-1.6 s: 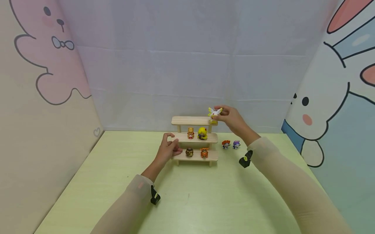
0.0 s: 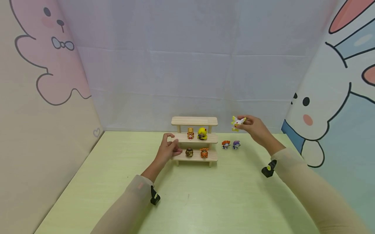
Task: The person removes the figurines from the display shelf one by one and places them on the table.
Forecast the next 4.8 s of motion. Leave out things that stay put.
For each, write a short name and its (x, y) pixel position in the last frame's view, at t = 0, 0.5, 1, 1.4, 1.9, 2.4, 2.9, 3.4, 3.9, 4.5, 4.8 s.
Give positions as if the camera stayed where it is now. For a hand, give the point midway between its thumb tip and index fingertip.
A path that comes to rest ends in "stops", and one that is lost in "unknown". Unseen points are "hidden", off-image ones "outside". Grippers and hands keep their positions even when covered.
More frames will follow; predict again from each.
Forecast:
white and yellow long-eared figurine: (237, 123) (244, 126) (248, 130) (249, 134) (248, 138) (249, 141) stops
right hand: (235, 122) (242, 125) (245, 130) (246, 133) (246, 138) (246, 140) (246, 141) (248, 139) (251, 135) (248, 129) (242, 129)

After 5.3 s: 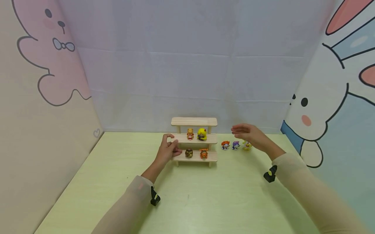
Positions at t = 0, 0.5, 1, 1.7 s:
right hand: (233, 131) (225, 132) (218, 133) (209, 133)

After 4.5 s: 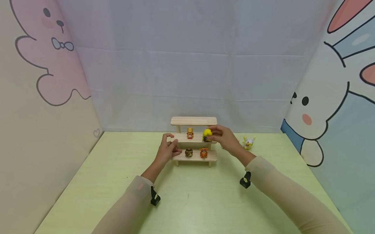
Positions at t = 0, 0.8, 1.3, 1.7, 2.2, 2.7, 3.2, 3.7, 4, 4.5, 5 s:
yellow and black round figurine: (207, 135) (218, 135) (226, 138) (227, 142) (227, 148) (226, 151) (226, 152) stops
right hand: (207, 133) (218, 133) (224, 136) (226, 141) (225, 146) (225, 150) (224, 152) (224, 152) (225, 151) (225, 150) (226, 144)

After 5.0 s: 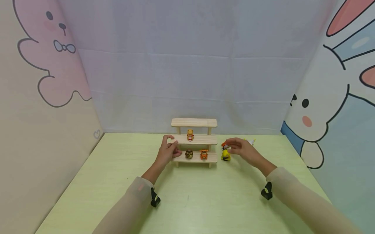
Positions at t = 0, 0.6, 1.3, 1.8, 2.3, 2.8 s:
right hand: (226, 146) (220, 140) (214, 136) (205, 135) (196, 137) (193, 136)

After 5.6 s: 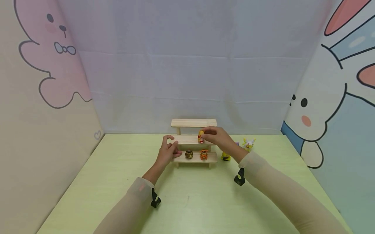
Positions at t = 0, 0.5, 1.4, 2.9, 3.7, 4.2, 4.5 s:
orange figurine with golden hat: (201, 137) (211, 138) (222, 141) (237, 152) (236, 155) stops
right hand: (200, 133) (211, 133) (222, 136) (236, 148) (236, 151) stops

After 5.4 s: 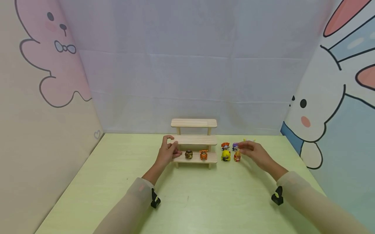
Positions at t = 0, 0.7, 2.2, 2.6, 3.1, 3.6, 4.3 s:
right hand: (238, 147) (234, 143) (217, 150) (214, 152) (208, 153) (203, 152) (199, 152)

